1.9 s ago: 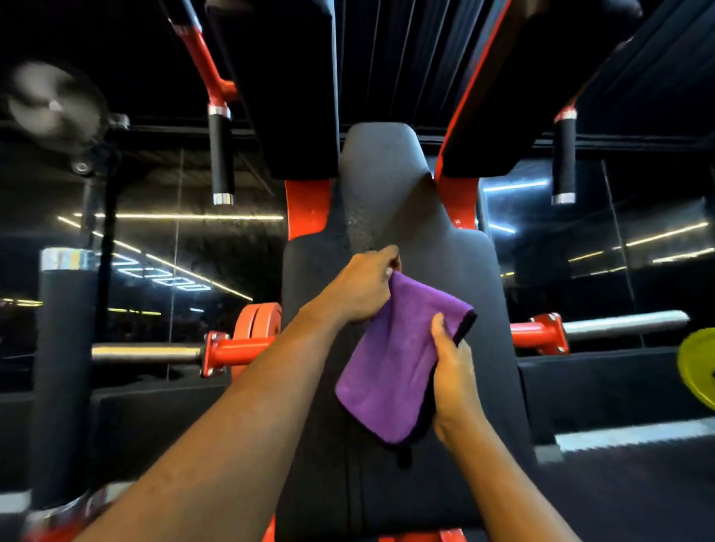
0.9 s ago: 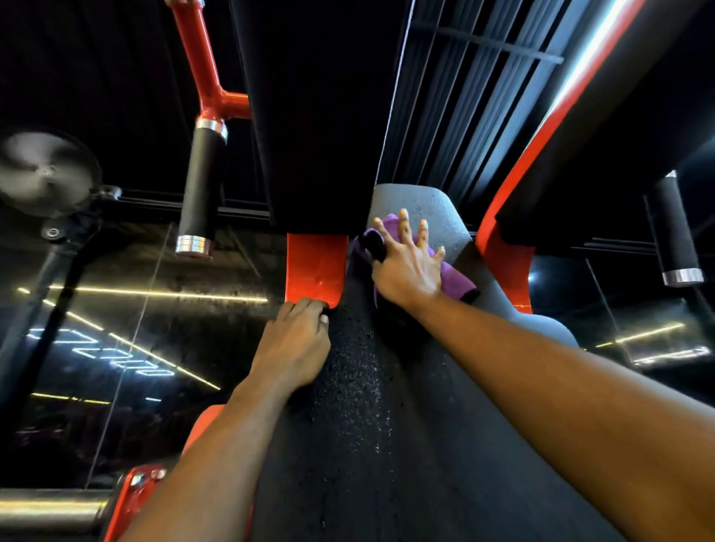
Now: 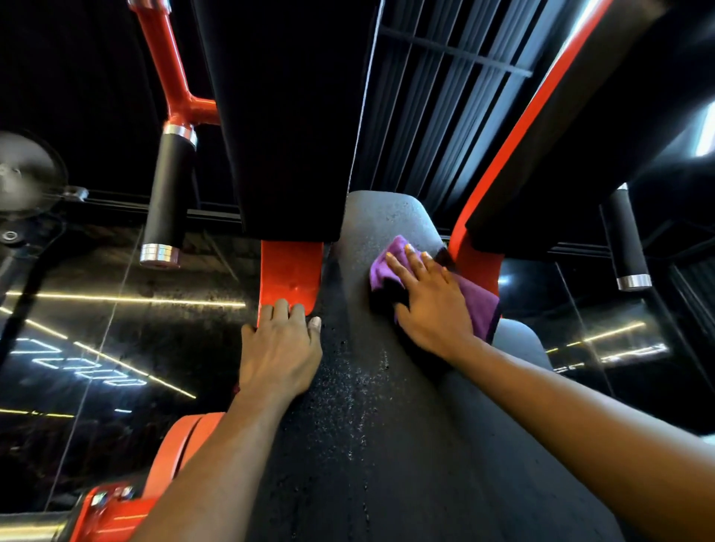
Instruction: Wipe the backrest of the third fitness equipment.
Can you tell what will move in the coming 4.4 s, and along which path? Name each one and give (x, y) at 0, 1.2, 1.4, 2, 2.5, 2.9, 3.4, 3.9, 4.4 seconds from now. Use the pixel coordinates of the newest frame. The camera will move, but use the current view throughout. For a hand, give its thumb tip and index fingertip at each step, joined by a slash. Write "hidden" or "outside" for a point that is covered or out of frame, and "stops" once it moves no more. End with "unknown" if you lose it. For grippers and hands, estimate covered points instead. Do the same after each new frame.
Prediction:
purple cleaning cloth: (433, 288) (416, 204) (403, 212) (397, 221) (400, 294) (395, 221) (446, 281) (436, 272) (425, 293)
right hand: (397, 303)/(394, 258) (396, 210)/(390, 191) (367, 215)/(366, 198) (368, 230)/(361, 201) (373, 318)/(342, 280) (369, 227)/(361, 201) (414, 277)/(415, 241) (390, 262)/(391, 234) (400, 311)/(375, 267)

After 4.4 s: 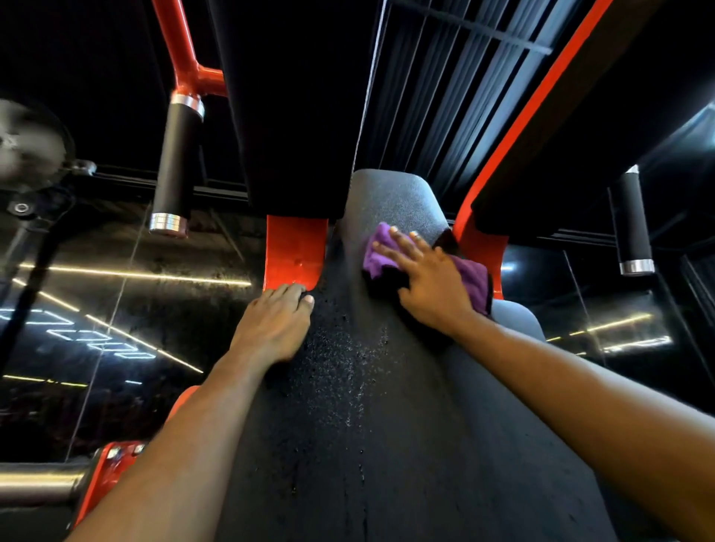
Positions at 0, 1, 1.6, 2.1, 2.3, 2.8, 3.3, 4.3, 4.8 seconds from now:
purple cleaning cloth: (427, 272) (332, 320) (478, 316) (396, 233) (401, 197) (400, 224) (435, 264) (396, 375) (396, 294)
left hand: (307, 295)/(305, 290) (254, 382)/(254, 349) (270, 336)/(271, 305) (308, 305)/(302, 285) (310, 300)/(303, 292) (314, 289)/(305, 295) (314, 295)/(305, 293) (366, 313)/(364, 301) (308, 286)/(296, 301)
right hand: (401, 289)/(378, 245) (298, 352)/(269, 307) (431, 303)/(449, 271) (358, 234)/(352, 197) (360, 199)/(358, 172) (360, 229)/(350, 196) (401, 277)/(389, 237) (405, 298)/(418, 292) (354, 321)/(358, 270)

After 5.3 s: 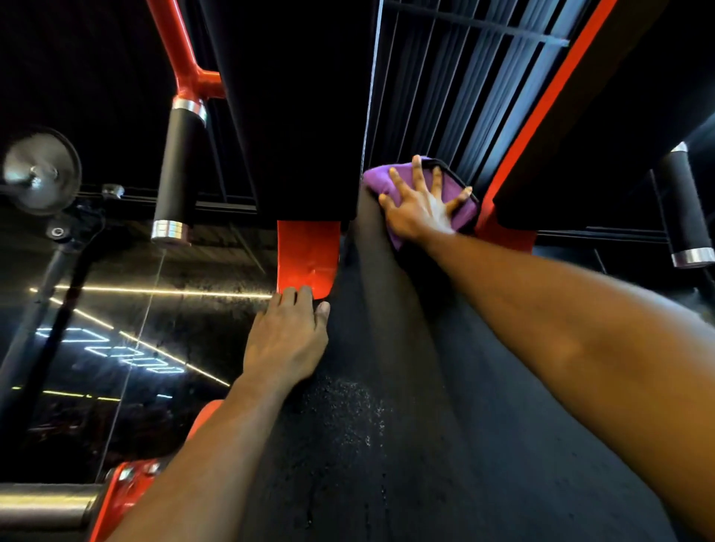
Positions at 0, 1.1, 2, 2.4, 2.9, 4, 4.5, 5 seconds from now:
purple cleaning cloth: (420, 199) (407, 250) (441, 316) (446, 270) (587, 362) (539, 340) (383, 396) (325, 359)
left hand: (322, 303)/(308, 305) (312, 304)/(310, 313) (335, 311)/(311, 291) (360, 321)/(335, 287) (416, 354)/(401, 309) (342, 357)/(332, 318) (258, 470)/(241, 418) (255, 525)/(243, 461)
right hand: (383, 196)/(392, 173) (375, 257)/(375, 233) (403, 313)/(403, 277) (418, 265)/(421, 236) (556, 344)/(565, 313) (492, 317)/(495, 291) (342, 414)/(319, 366) (285, 402)/(255, 375)

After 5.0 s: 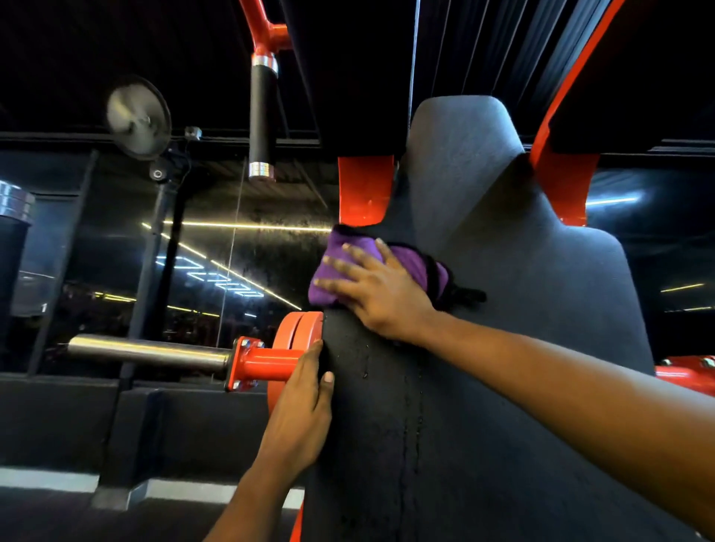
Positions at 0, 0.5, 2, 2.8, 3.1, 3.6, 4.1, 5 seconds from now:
purple cleaning cloth: (378, 272) (481, 259) (587, 272) (619, 341) (616, 351) (566, 392) (612, 316) (485, 395)
left hand: (330, 371)/(320, 336) (329, 351)/(328, 318) (384, 304)/(380, 271) (413, 324)/(408, 290) (408, 325)/(407, 287) (408, 326)/(408, 289) (411, 329)/(406, 290) (356, 337)/(359, 298)
right hand: (348, 301)/(325, 281) (453, 253)/(446, 225) (559, 262)/(559, 232) (589, 328)/(595, 292) (580, 326)/(580, 292) (543, 376)/(543, 336) (583, 294)/(592, 267) (441, 396)/(435, 355)

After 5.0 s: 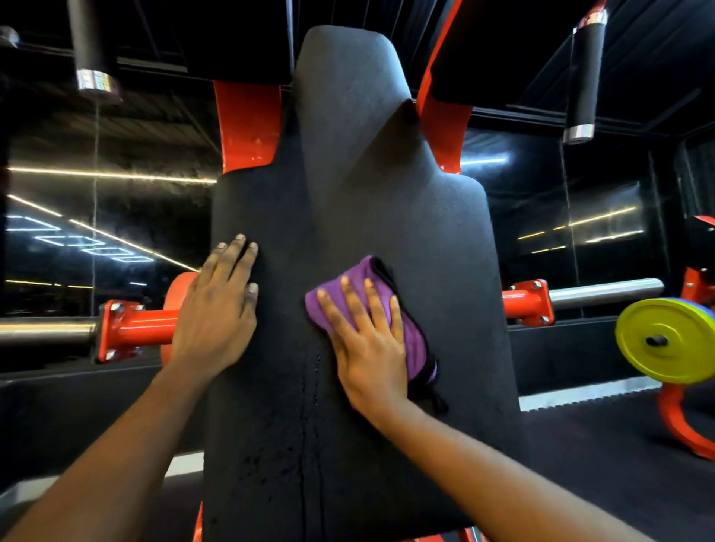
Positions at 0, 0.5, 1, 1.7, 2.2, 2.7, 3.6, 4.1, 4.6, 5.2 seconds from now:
purple cleaning cloth: (374, 326) (351, 259) (443, 296) (384, 300) (313, 301) (241, 315) (256, 322) (287, 416) (290, 418) (266, 426)
left hand: (249, 286)/(250, 246) (217, 301)/(221, 267) (261, 291)/(263, 255) (276, 294)/(290, 259) (278, 259)/(276, 237) (253, 267)/(234, 247) (281, 280)/(255, 246) (318, 379)/(293, 339) (327, 394)/(302, 350) (293, 398)/(259, 362)
right hand: (336, 334)/(330, 296) (314, 249)/(316, 214) (422, 287)/(426, 255) (357, 277)/(359, 250) (308, 247)/(296, 242) (350, 279)/(347, 245) (354, 281)/(357, 248) (379, 304)/(381, 268) (379, 311)/(384, 274) (367, 328)/(378, 289)

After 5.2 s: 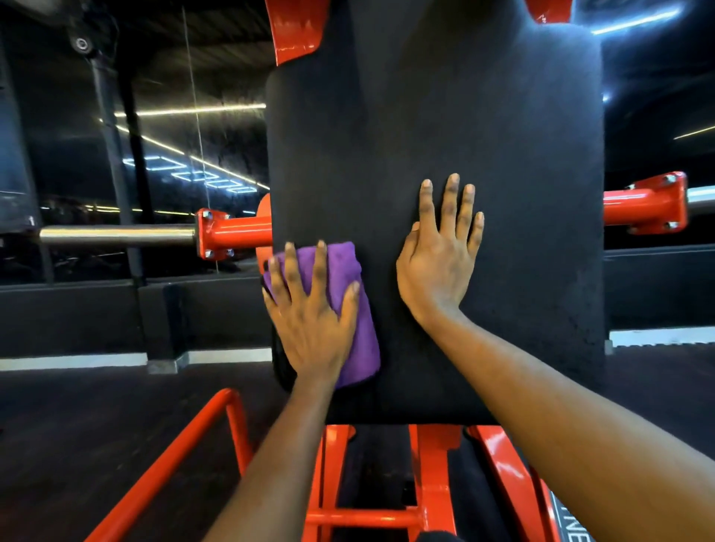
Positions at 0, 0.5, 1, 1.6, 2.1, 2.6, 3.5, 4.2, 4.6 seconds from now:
purple cleaning cloth: (324, 313) (319, 301) (326, 416) (332, 420) (325, 396) (321, 319) (331, 299) (408, 357) (400, 373)
left hand: (348, 292)/(316, 259) (324, 269)/(298, 245) (337, 390)/(311, 364) (346, 389)/(322, 369) (339, 369)/(308, 354) (345, 285)/(320, 266) (267, 244)/(291, 217) (290, 270)/(295, 226) (295, 272)/(290, 228)
right hand: (422, 228)/(436, 185) (415, 232)/(433, 192) (373, 230)/(375, 189) (375, 228)/(376, 190) (380, 233)/(379, 193) (415, 227)/(405, 196) (287, 290)/(328, 252) (350, 341)/(405, 316) (376, 363)/(424, 343)

